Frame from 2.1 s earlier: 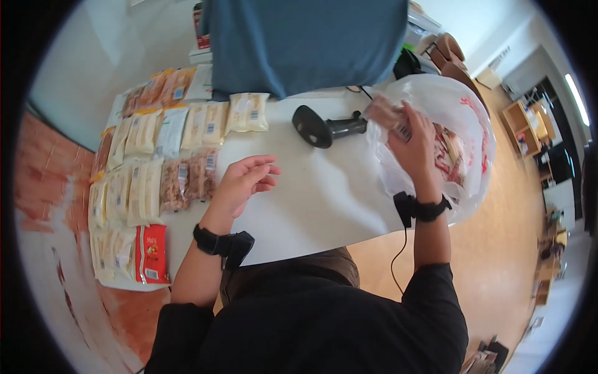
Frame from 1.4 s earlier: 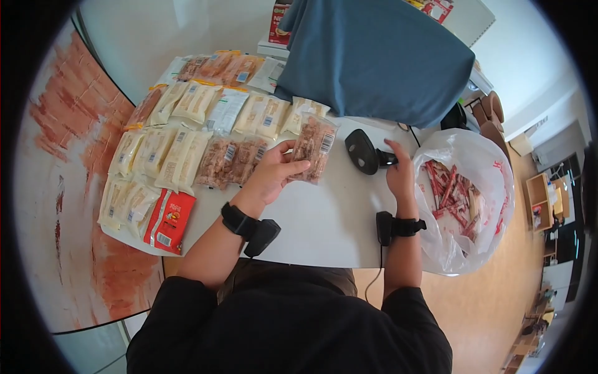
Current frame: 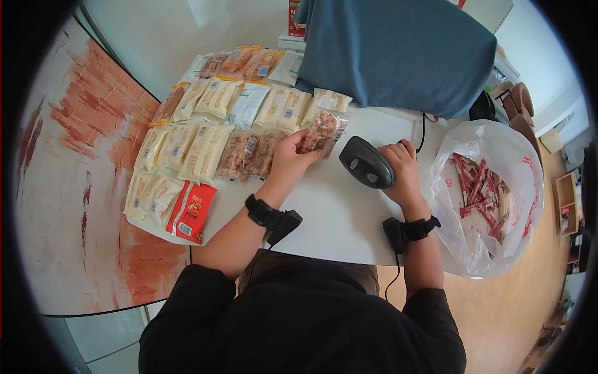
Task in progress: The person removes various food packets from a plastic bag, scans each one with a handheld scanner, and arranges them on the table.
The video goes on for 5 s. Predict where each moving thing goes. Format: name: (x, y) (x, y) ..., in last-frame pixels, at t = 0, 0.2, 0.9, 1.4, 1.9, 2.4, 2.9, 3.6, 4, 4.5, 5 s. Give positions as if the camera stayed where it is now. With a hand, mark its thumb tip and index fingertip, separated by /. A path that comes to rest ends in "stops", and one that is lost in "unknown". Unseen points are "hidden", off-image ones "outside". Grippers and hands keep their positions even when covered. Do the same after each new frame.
black handheld barcode scanner: (373, 162) (373, 162) (388, 152) (396, 145) stops
clear packet of brown snacks: (322, 134) (323, 133) (334, 145) (322, 158) (307, 149) stops
clear packet of brown snacks: hidden hidden hidden hidden hidden hidden hidden hidden (508, 220) (356, 144) (333, 143)
left hand: (322, 151)/(319, 131) (321, 151)/(319, 131) (331, 162)/(330, 143) (319, 180)/(323, 148) (311, 173)/(324, 154) (355, 187)/(359, 185) (351, 177)/(356, 176) (350, 175)/(355, 172) (351, 175)/(357, 173) (357, 173)/(361, 152) (328, 138)/(332, 130)
right hand: (377, 168)/(378, 154) (377, 168)/(377, 154) (392, 162)/(394, 145) (409, 164)/(403, 135) (407, 161)/(406, 132) (497, 196)/(503, 175) (501, 238)/(504, 245) (499, 237)/(501, 237) (506, 221)/(513, 220) (369, 162)/(375, 136) (409, 160)/(405, 136)

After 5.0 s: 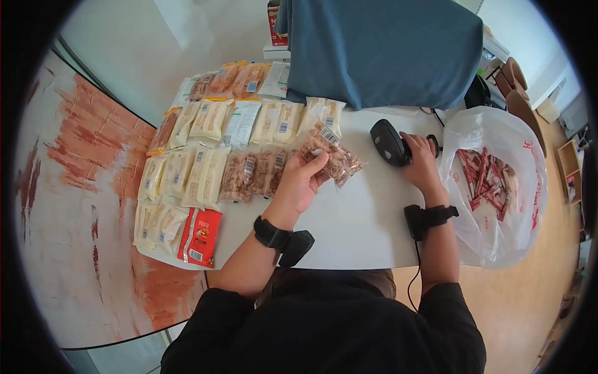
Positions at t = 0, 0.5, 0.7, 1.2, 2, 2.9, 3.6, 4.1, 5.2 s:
black handheld barcode scanner: (397, 144) (386, 164) (385, 167) (384, 171) (398, 154) (403, 142) (410, 144) (410, 144) (393, 156)
clear packet of brown snacks: (331, 154) (323, 154) (319, 153) (321, 149) (340, 166) (342, 175) stops
clear packet of brown snacks with white label: hidden hidden hidden hidden hidden hidden (470, 223) (485, 180) (329, 140)
left hand: (325, 151)/(328, 141) (333, 167)/(326, 142) (329, 172)/(321, 141) (332, 167)/(317, 128) (346, 191)/(338, 152) (345, 199)/(347, 174) (351, 212)/(366, 194) (348, 188)/(360, 176) (323, 154)/(324, 138)
right hand: (411, 159)/(404, 135) (391, 165)/(391, 152) (388, 168)/(390, 156) (385, 170)/(389, 159) (404, 157)/(404, 140) (415, 159)/(413, 126) (472, 230)/(473, 214) (480, 198)/(498, 179) (401, 165)/(399, 145)

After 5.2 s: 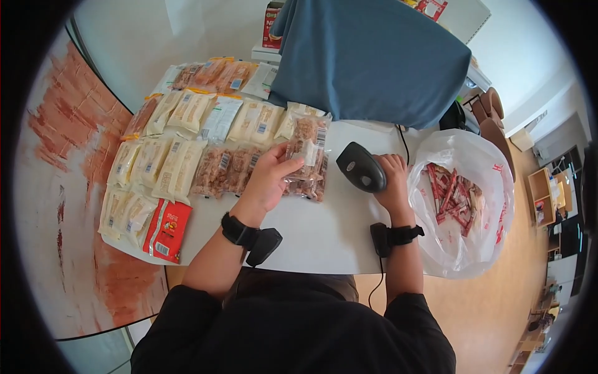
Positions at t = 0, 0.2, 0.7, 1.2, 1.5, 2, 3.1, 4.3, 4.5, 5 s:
black handheld barcode scanner: (366, 167) (361, 176) (360, 178) (360, 178) (361, 178) (373, 165) (378, 178) (383, 176) stops
clear packet of brown snacks with white label: (308, 145) (306, 142) (311, 149) (311, 149) (310, 149) (289, 139) (337, 136) stops
left hand: (302, 157)/(303, 143) (308, 166)/(299, 138) (310, 171)/(300, 140) unknown

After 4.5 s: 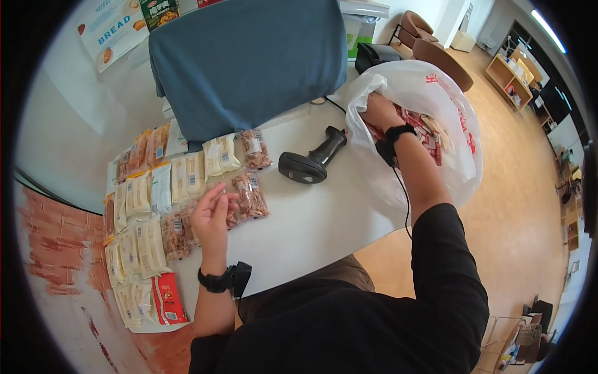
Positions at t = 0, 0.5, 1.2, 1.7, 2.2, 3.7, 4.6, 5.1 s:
black handheld barcode scanner: (311, 161) (311, 161) (311, 161) (311, 161) (278, 151) (271, 189) (271, 190) (296, 144)
cream and yellow bread packet: hidden (400, 109) (222, 187) (196, 184) (188, 187) (214, 184) (217, 184) (211, 186)
left hand: (222, 196)/(221, 183) (206, 202)/(209, 192) (209, 197)/(233, 192) (194, 204)/(193, 182) (190, 203)/(181, 181) (220, 204)/(193, 179) (218, 206)/(194, 180) (217, 205)/(189, 182)
right hand: (363, 108)/(365, 98) (416, 105)/(418, 105) (255, 180)/(237, 171) (338, 151)/(313, 137) (291, 159)/(283, 140) (273, 190)/(265, 175) (271, 192)/(264, 177) (308, 148)/(298, 133)

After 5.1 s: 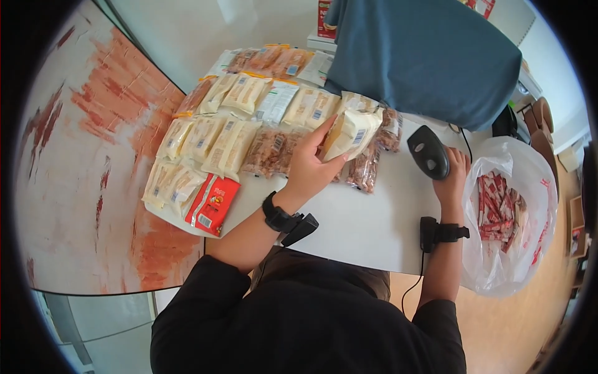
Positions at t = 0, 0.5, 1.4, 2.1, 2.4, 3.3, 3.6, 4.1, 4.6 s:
black handheld barcode scanner: (432, 153) (427, 166) (428, 166) (427, 167) (427, 167) (427, 167) (427, 167) (427, 167) (421, 155)
cream and yellow bread packet: (351, 135) (249, 94) hidden hidden hidden (190, 132) stops
long clear pastry packet with purple label: hidden hidden hidden hidden hidden (502, 184) (414, 141) (357, 134) (343, 116)
left hand: (345, 156)/(331, 116) (236, 108)/(237, 92) (246, 118)/(247, 98) (340, 145)/(348, 140) (338, 144)/(345, 141) (342, 149)/(351, 145) (345, 145)/(357, 149) (332, 138)/(334, 136) (339, 150)/(339, 123)
right hand: (439, 164)/(440, 146) (446, 181)/(433, 157) (444, 184)/(435, 156) (520, 208)/(520, 197) (522, 202)/(523, 207) (508, 209)/(509, 211) (440, 166)/(441, 165) (447, 156)/(443, 135) (429, 172)/(426, 151)

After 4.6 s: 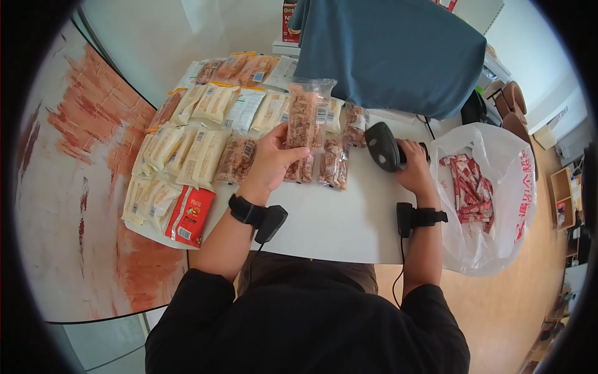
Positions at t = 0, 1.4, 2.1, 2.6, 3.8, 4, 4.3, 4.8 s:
black handheld barcode scanner: (390, 148) (373, 163) (391, 159) (389, 167) (394, 163) stops
long clear pastry packet with purple label: (307, 117) (322, 131) (308, 113) (209, 104) (193, 101) stops
left hand: (307, 150)/(305, 124) (314, 159)/(311, 131) (309, 143)/(305, 122) (205, 125)/(205, 114) (298, 140)/(302, 130) (304, 150)/(309, 144) (290, 138)/(299, 136) (300, 145)/(310, 143)
right hand: (400, 163)/(395, 143) (378, 167)/(381, 154) (402, 169)/(394, 152) (413, 180)/(394, 158) (445, 176)/(438, 155) (485, 178)/(482, 170) (494, 182)/(495, 188) (512, 188)/(508, 188)

